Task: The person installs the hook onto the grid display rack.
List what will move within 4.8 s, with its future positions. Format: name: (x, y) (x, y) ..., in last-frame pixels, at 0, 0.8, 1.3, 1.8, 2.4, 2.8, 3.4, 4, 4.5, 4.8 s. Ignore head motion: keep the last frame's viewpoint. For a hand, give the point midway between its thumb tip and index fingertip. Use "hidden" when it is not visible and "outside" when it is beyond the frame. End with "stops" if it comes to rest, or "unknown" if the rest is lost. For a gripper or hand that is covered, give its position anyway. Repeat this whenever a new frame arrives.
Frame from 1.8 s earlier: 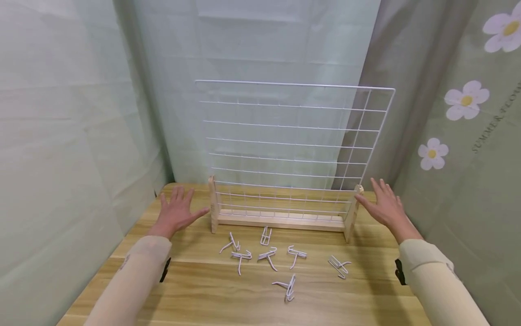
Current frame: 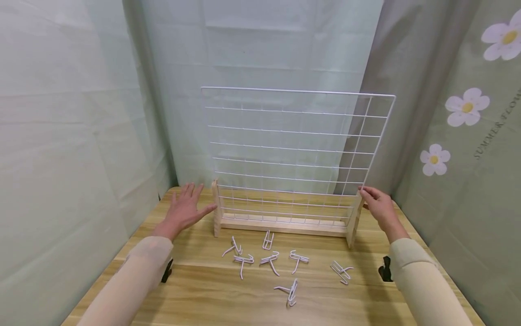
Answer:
left hand: (198, 195) (198, 197) (205, 203) (212, 211) (216, 222) (217, 229) (220, 239) (222, 247) stops

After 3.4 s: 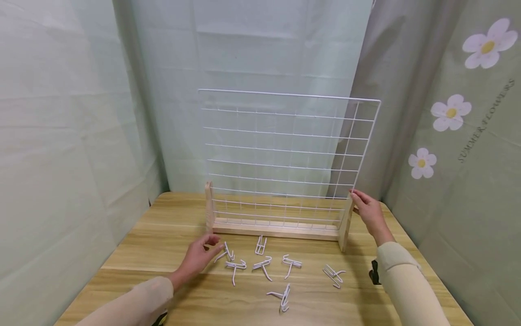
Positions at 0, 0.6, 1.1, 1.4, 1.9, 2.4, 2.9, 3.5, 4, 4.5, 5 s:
white wire hook: (227, 252) (227, 252) (227, 252) (227, 252) (228, 251) (228, 251) (228, 251) (228, 251) (227, 248) (224, 241) (225, 226)
left hand: (212, 243) (214, 251) (214, 253) (215, 254) (215, 255) (216, 256) (216, 256) (215, 255) (214, 252) (214, 245) (217, 230)

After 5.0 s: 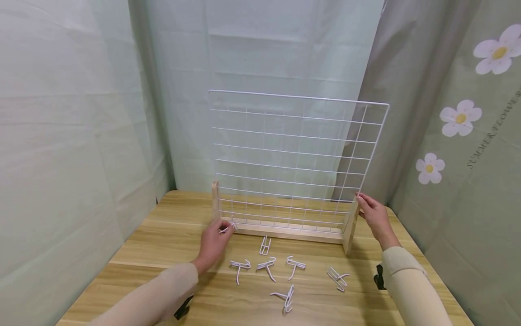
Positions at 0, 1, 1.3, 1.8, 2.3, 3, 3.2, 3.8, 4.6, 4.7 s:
white wire hook: (230, 225) (230, 199) (231, 190) (231, 178) (235, 170) stops
left hand: (223, 229) (221, 202) (222, 194) (222, 182) (225, 173) (226, 170) (227, 171) (228, 175) (226, 184) (227, 185)

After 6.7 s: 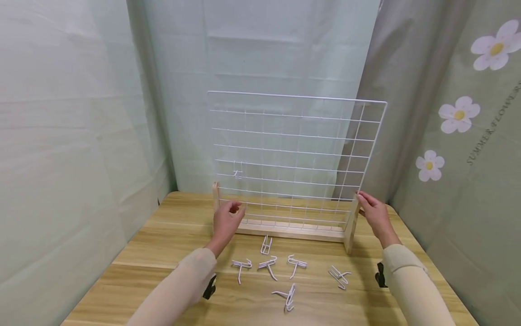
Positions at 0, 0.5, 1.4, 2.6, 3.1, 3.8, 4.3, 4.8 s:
left hand: (234, 207) (234, 213) (231, 227) (228, 252) (228, 258) (226, 256) (226, 254) (228, 261)

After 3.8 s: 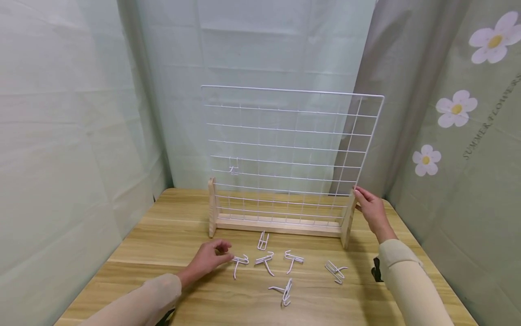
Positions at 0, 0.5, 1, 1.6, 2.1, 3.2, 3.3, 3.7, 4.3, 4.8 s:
white wire hook: (239, 262) (237, 262) (238, 262) (239, 262) (239, 262) (238, 261) (238, 261) (239, 252) (245, 230) (247, 213)
left hand: (223, 253) (223, 251) (224, 258) (225, 263) (227, 266) (226, 264) (226, 264) (225, 256) (233, 233) (236, 218)

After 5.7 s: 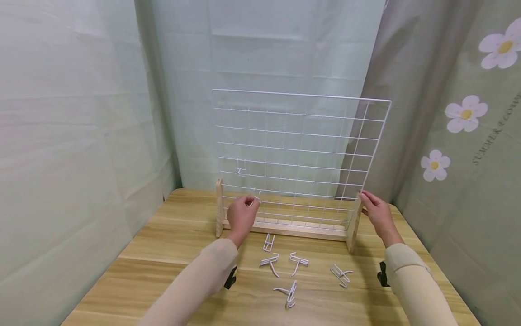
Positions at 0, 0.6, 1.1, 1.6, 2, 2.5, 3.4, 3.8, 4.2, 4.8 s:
white wire hook: (256, 197) (255, 190) (258, 178) (259, 171) stops
left hand: (247, 201) (246, 194) (249, 183) (250, 173) (248, 170) (247, 170) (250, 175) (250, 182) (250, 178) (249, 173)

